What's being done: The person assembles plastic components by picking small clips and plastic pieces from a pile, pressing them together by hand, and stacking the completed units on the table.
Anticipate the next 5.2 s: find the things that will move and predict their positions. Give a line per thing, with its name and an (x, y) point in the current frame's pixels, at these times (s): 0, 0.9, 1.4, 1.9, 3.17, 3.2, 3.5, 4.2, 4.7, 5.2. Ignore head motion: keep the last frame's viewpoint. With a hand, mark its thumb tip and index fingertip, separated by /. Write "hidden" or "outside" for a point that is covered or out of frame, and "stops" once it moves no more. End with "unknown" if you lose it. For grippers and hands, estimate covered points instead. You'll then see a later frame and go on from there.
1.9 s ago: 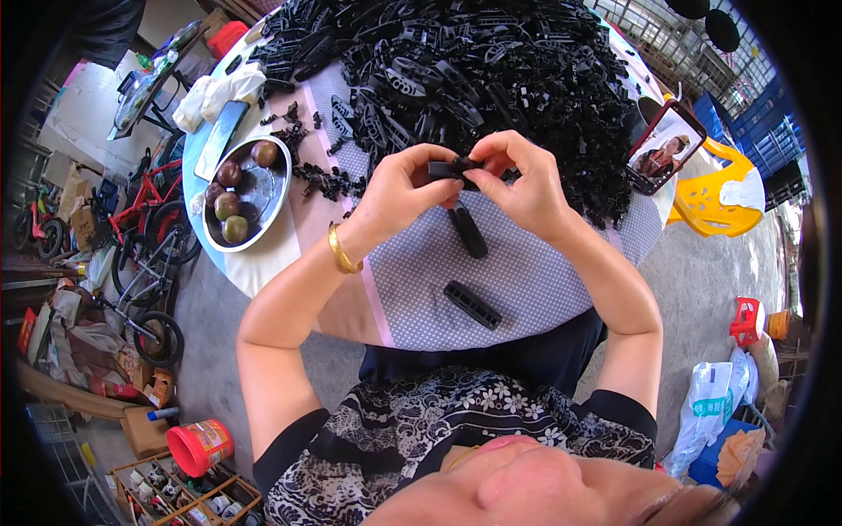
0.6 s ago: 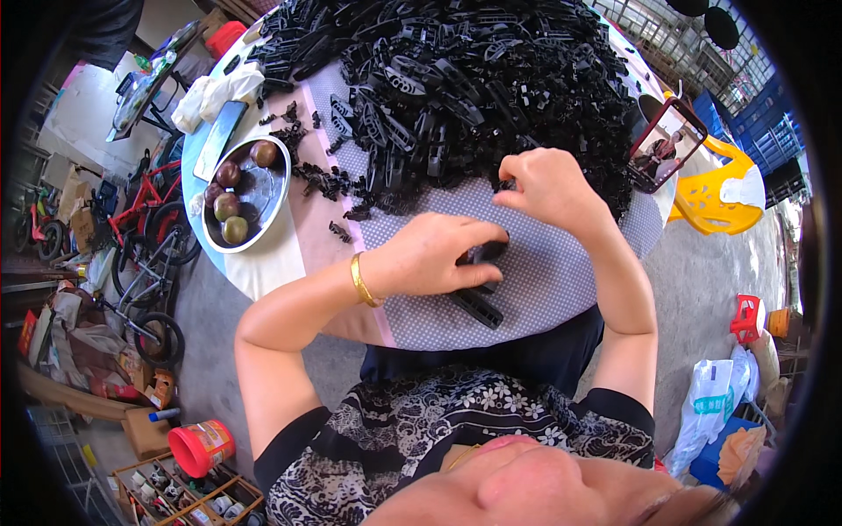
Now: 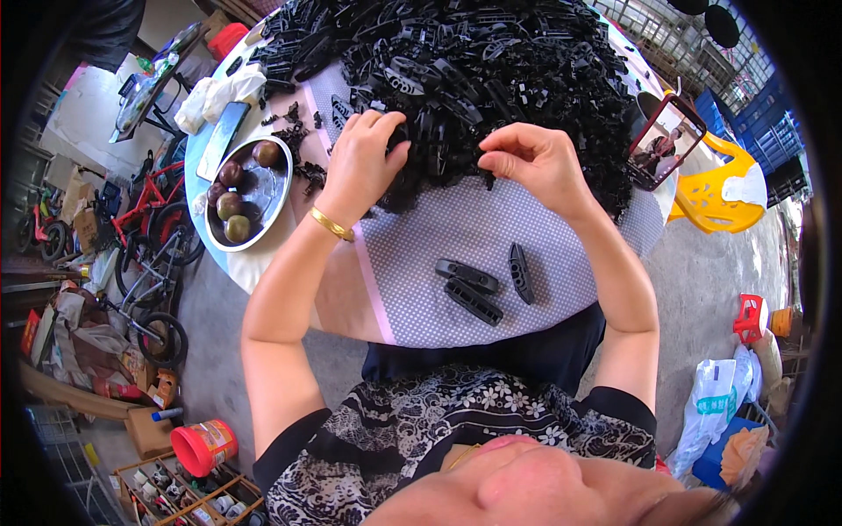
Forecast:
black oval plastic piece: (396, 137) (449, 151) (445, 169) (456, 172) (477, 258) stops
black oval plastic piece: hidden hidden hidden hidden (379, 112) (383, 110) (428, 147) (449, 157) (451, 162) (491, 233)
left hand: (403, 148)/(404, 117) (443, 160)/(452, 138) (433, 142)/(459, 150) (455, 181)/(462, 167) (373, 110)/(366, 103) (369, 108)/(372, 106) (418, 133)/(436, 128) (447, 164)/(452, 137) (452, 175)/(452, 142) (482, 222)/(466, 208)
right hand: (487, 159)/(481, 145) (481, 158)/(479, 147) (478, 173)/(468, 165) (477, 179)/(465, 161) (490, 170)/(484, 146) (487, 171)/(484, 149) (478, 168)/(488, 159) (480, 179)/(480, 169) (469, 186)/(466, 161) (471, 192)/(472, 181)

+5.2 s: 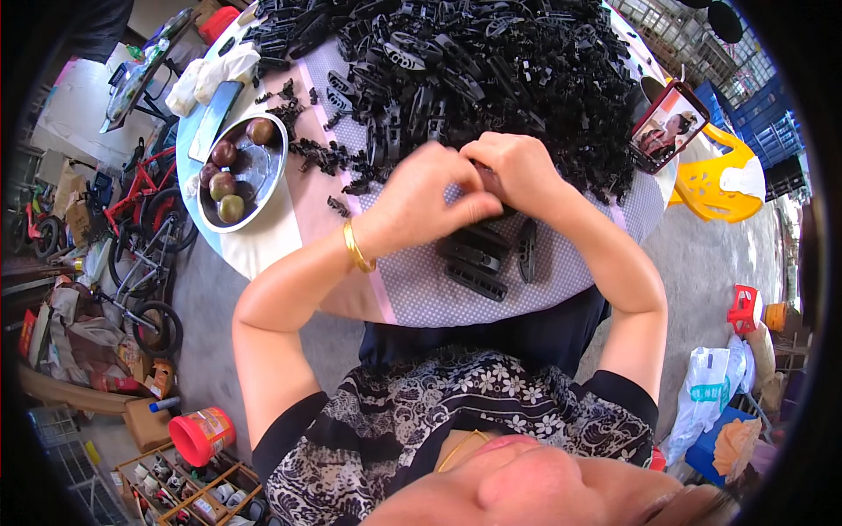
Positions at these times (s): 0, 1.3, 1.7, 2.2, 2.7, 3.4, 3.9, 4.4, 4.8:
black oval plastic piece: hidden (452, 142) (448, 136) (456, 140) (502, 259) stops
black oval plastic piece: hidden hidden hidden hidden (430, 146) (445, 134) (443, 136) (441, 166) (457, 157)
left hand: (482, 199)/(465, 185) (468, 152)/(454, 131) (457, 141)/(448, 121) (459, 160)/(453, 128) (452, 162)/(431, 139) (448, 151)/(446, 126) (425, 114)/(453, 108) (444, 134)/(464, 150) (458, 180)/(461, 142)
right hand: (470, 169)/(470, 158) (478, 146)/(477, 132) (485, 156)/(474, 137) (478, 149)/(469, 126) (464, 178)/(468, 160) (476, 138)/(478, 123) (475, 147)/(473, 129) (482, 161)/(466, 144) (473, 177)/(461, 141)

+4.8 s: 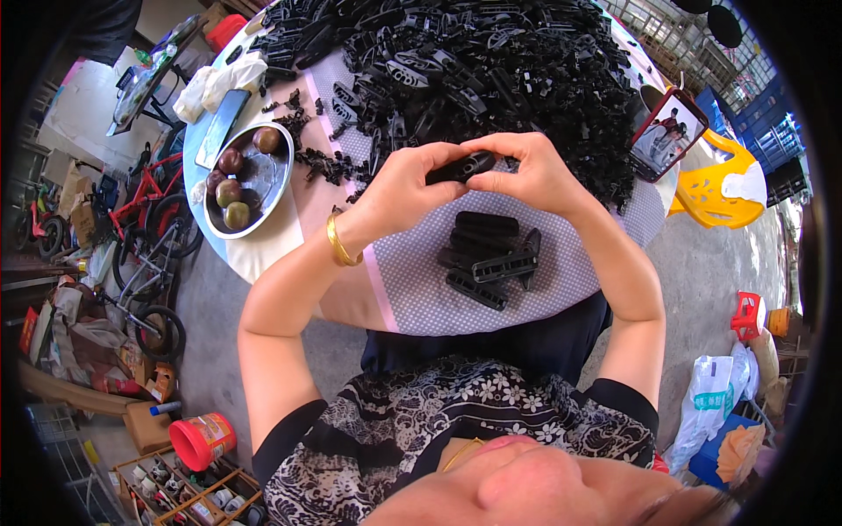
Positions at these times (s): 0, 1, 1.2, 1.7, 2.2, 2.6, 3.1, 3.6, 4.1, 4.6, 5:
black oval plastic piece: (460, 167) (489, 215) stops
black oval plastic piece: hidden (397, 128) (423, 129) (455, 155) (454, 146) (448, 176) (459, 165) (474, 178) (489, 192) stops
black oval plastic piece: hidden hidden hidden hidden hidden hidden hidden hidden (385, 121) (456, 152) (455, 142)
small black plastic clip: hidden hidden (484, 129) (475, 151) (470, 144) hidden hidden hidden hidden hidden hidden
small black plastic clip: hidden hidden hidden hidden hidden hidden hidden hidden (506, 146) (471, 150) (475, 142)
left hand: (461, 190)/(464, 153) (400, 135)/(386, 126) (422, 137)/(418, 119) (469, 170)/(463, 148) (447, 138)/(464, 125) (447, 139)/(467, 157) (462, 183)/(464, 150) (469, 202)/(466, 168) (385, 138)/(370, 117) (460, 167)/(456, 143) (457, 155)/(457, 131)
right hand: (476, 187)/(465, 151) (479, 169)/(473, 158) (490, 139)/(483, 128) (482, 161)/(487, 147) (480, 158)/(479, 142) (488, 174)/(473, 164) (476, 173)/(471, 142) (511, 142)/(521, 135) (516, 154)/(520, 145) (482, 156)/(479, 142) (482, 150)/(481, 139)

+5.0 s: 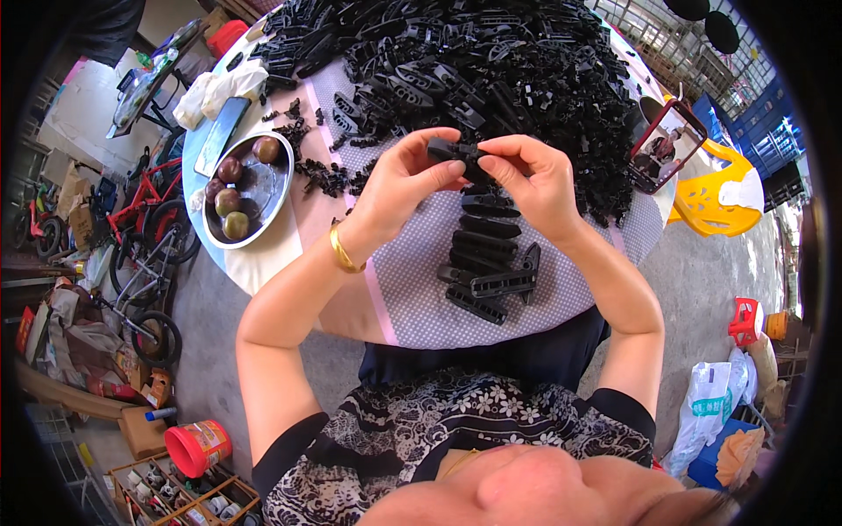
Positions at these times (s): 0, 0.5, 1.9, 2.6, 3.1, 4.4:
black oval plastic piece: (455, 155) (453, 178) (510, 256) stops
black oval plastic piece: hidden hidden (407, 127) (419, 134) (456, 149) (460, 178)
left hand: (457, 168)/(457, 144) (445, 149)/(467, 165) (391, 136)/(410, 118) (407, 120)/(407, 118) (446, 155)/(451, 128) (463, 199)/(470, 163)
right hand: (482, 163)/(481, 152) (477, 183)/(473, 165) (487, 183)/(489, 174) (494, 145)/(483, 136) (488, 160)/(488, 151) (481, 171)/(469, 155)

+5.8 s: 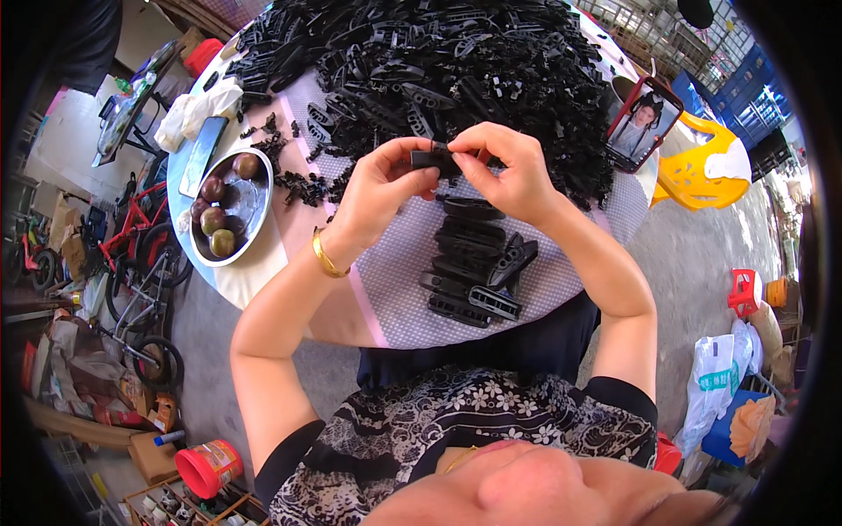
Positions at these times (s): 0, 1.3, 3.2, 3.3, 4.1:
black oval plastic piece: (433, 159) (425, 188) (461, 220) stops
black oval plastic piece: hidden hidden (370, 124) (384, 116) (428, 160)
small black plastic clip: hidden hidden hidden (467, 137) (458, 156)
left hand: (433, 174)/(434, 147) (424, 156)/(448, 170) (365, 132)/(359, 133) (373, 125)/(379, 126) (415, 148)/(436, 138)
right hand: (460, 158)/(457, 148) (464, 180)/(449, 173) (477, 154)/(480, 150) (481, 137)/(480, 136) (478, 152)/(470, 148)

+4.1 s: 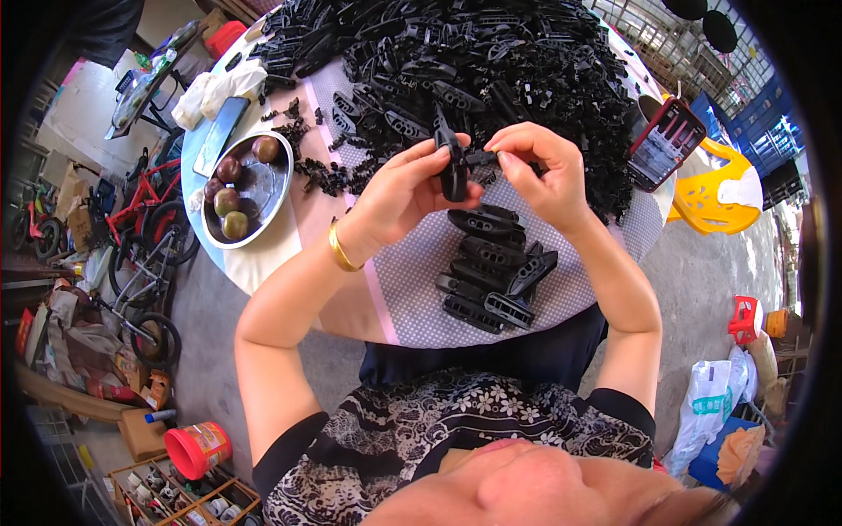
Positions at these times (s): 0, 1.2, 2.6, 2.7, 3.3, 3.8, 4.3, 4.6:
black oval plastic piece: (451, 160) (460, 180) (478, 208) stops
black oval plastic piece: hidden hidden (443, 139) (436, 122) (460, 151) (451, 162) (464, 171) (453, 169)
left hand: (440, 147)/(461, 139) (463, 197)/(468, 170) (431, 143)/(445, 128) (434, 133)/(432, 123) (455, 160)/(458, 133) (438, 139)/(459, 126) (453, 162)/(468, 167) (452, 191)/(458, 156)
right hand: (503, 157)/(495, 152) (486, 183)/(482, 168) (483, 197)/(479, 187) (482, 195)/(481, 185) (488, 157)/(491, 150) (492, 165)/(487, 158) (495, 189)/(478, 174) (473, 186)/(471, 152)

